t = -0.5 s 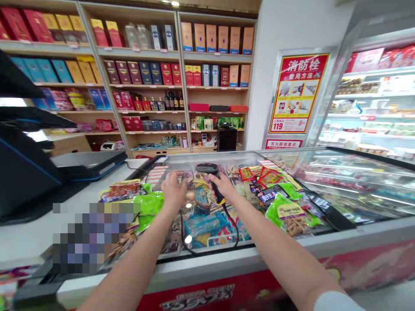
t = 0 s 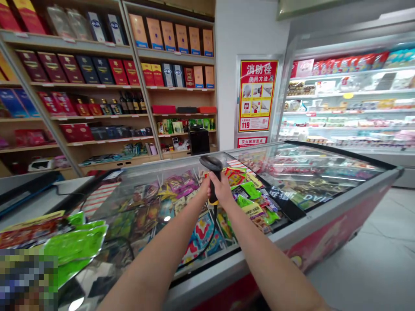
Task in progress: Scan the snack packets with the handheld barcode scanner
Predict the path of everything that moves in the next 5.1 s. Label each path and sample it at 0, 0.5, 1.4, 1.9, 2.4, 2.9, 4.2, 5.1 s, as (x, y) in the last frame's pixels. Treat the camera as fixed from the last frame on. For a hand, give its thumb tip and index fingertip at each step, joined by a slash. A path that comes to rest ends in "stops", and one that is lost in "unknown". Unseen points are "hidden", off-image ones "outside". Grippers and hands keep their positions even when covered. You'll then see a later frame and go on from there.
black handheld barcode scanner: (213, 172) (213, 176) (202, 189) (194, 191) (88, 224) (113, 211) (209, 177) (202, 189)
red-edged snack packet: hidden (204, 179) (179, 174) (162, 172) (27, 228) outside (36, 249) (36, 249)
right hand: (209, 172)/(210, 179) (209, 177)/(211, 182) (198, 189)/(203, 196) (189, 189)/(194, 195) (73, 223)/(89, 228) (102, 211)/(113, 216) (205, 177)/(206, 184) (197, 188)/(203, 195)

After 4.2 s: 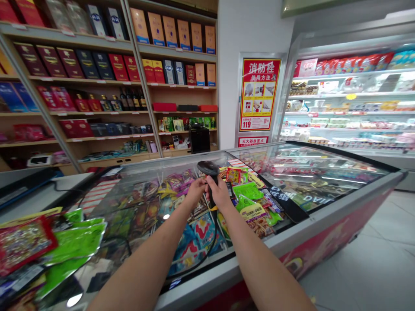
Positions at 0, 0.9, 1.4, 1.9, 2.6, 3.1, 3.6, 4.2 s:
black handheld barcode scanner: (210, 175) (203, 188) (187, 188) (72, 230) (117, 210) (194, 180) (208, 172) (204, 179)
black and purple snack packet: hidden (183, 182) (158, 185) (2, 246) outside stops
red-edged snack packet: (213, 179) (213, 179) (213, 179) (213, 179) (213, 179) (213, 179) (199, 177) (181, 174)
left hand: (207, 184)/(204, 186) (170, 180)/(168, 182) (146, 181)/(144, 183) outside (12, 233)/(12, 227) (191, 185)/(190, 184) (208, 175)/(209, 177) (177, 178)/(179, 180)
right hand: (206, 176)/(208, 183) (198, 186)/(204, 194) (181, 186)/(188, 193) (51, 235)/(74, 237) (104, 211)/(115, 217) (190, 177)/(193, 186) (204, 173)/(206, 180) (200, 178)/(204, 185)

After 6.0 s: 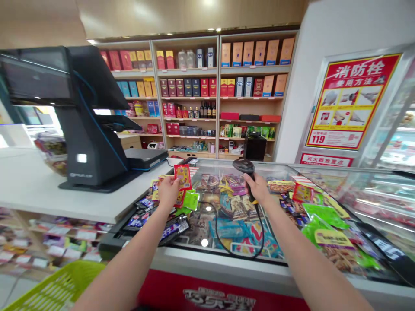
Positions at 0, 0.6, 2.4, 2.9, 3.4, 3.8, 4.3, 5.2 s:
black handheld barcode scanner: (247, 173) (193, 191) (303, 175) (300, 178) (293, 180) (272, 186) (273, 192) (235, 190)
red-edged snack packet: (183, 177) (168, 193) (187, 201) stops
yellow-topped clear snack packet: (281, 186) (281, 186) (281, 186) (277, 182) (261, 176) (245, 174) (245, 174) (203, 174)
left hand: (178, 178)/(178, 179) (164, 190)/(163, 182) (247, 182)/(246, 184) (274, 188)/(269, 182) (256, 179)/(253, 179) (241, 178)/(239, 177) (240, 178)/(239, 177) (198, 179)/(197, 177)
right hand: (243, 174)/(245, 180) (188, 196)/(194, 198) (299, 172)/(296, 180) (294, 178)/(293, 185) (288, 179)/(288, 186) (270, 183)/(272, 191) (269, 189)/(272, 196) (230, 189)/(236, 196)

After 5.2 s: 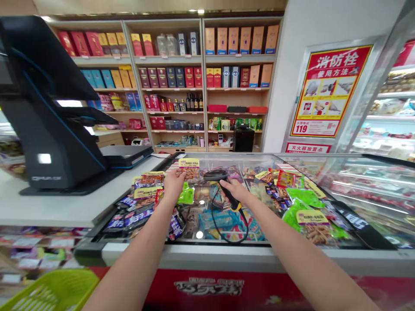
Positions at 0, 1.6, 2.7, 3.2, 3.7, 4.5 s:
black handheld barcode scanner: (221, 182) (265, 170) (265, 168) (261, 174) (256, 180) (253, 183)
yellow-topped clear snack packet: (189, 168) (157, 188) stops
yellow-topped clear snack packet: (265, 177) hidden hidden (250, 165) (242, 167) (227, 171)
right hand: (217, 181)/(222, 188) (263, 170)/(262, 177) (261, 172)/(259, 173) unknown

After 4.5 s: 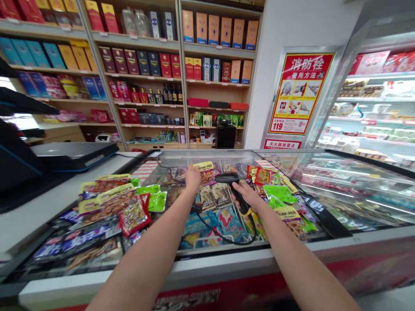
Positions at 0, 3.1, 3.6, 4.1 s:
black handheld barcode scanner: (232, 184) (241, 165) (230, 176) (228, 180)
yellow-topped clear snack packet: (205, 172) (117, 196) stops
yellow-topped clear snack packet: (291, 221) (227, 174) (201, 172) (203, 170)
left hand: (197, 166)/(199, 169) (220, 168)/(221, 169) (192, 165)/(195, 169) (192, 165)/(197, 167)
right hand: (230, 183)/(232, 190) (241, 162)/(239, 168) (225, 174)/(230, 180) (223, 179)/(230, 184)

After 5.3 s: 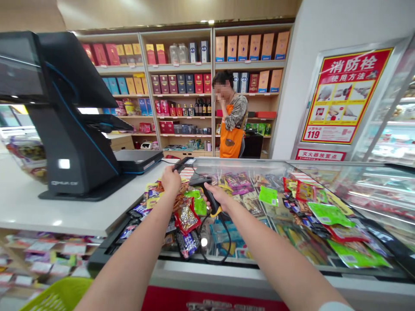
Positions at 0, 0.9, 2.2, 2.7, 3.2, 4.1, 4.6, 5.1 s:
black handheld barcode scanner: (204, 187) (279, 181) (270, 187) (233, 187) (208, 188) (288, 179) (284, 179) (278, 188)
small green snack packet: (268, 196) (271, 188) (245, 174) (209, 176) (179, 185) (190, 183) stops
red-edged snack packet: (290, 186) (290, 186) (290, 186) (290, 186) (290, 186) (277, 177) (270, 173) (250, 173)
left hand: (176, 170)/(178, 167) (264, 192)/(260, 192) (235, 177)/(235, 179) (200, 173)/(199, 176) (169, 182)/(170, 177) unknown
right hand: (204, 183)/(203, 192) (277, 176)/(276, 184) (265, 186)/(268, 192) (229, 184)/(233, 192) (205, 186)/(207, 193) (285, 176)/(284, 185) (280, 177)/(281, 185) (273, 185)/(275, 193)

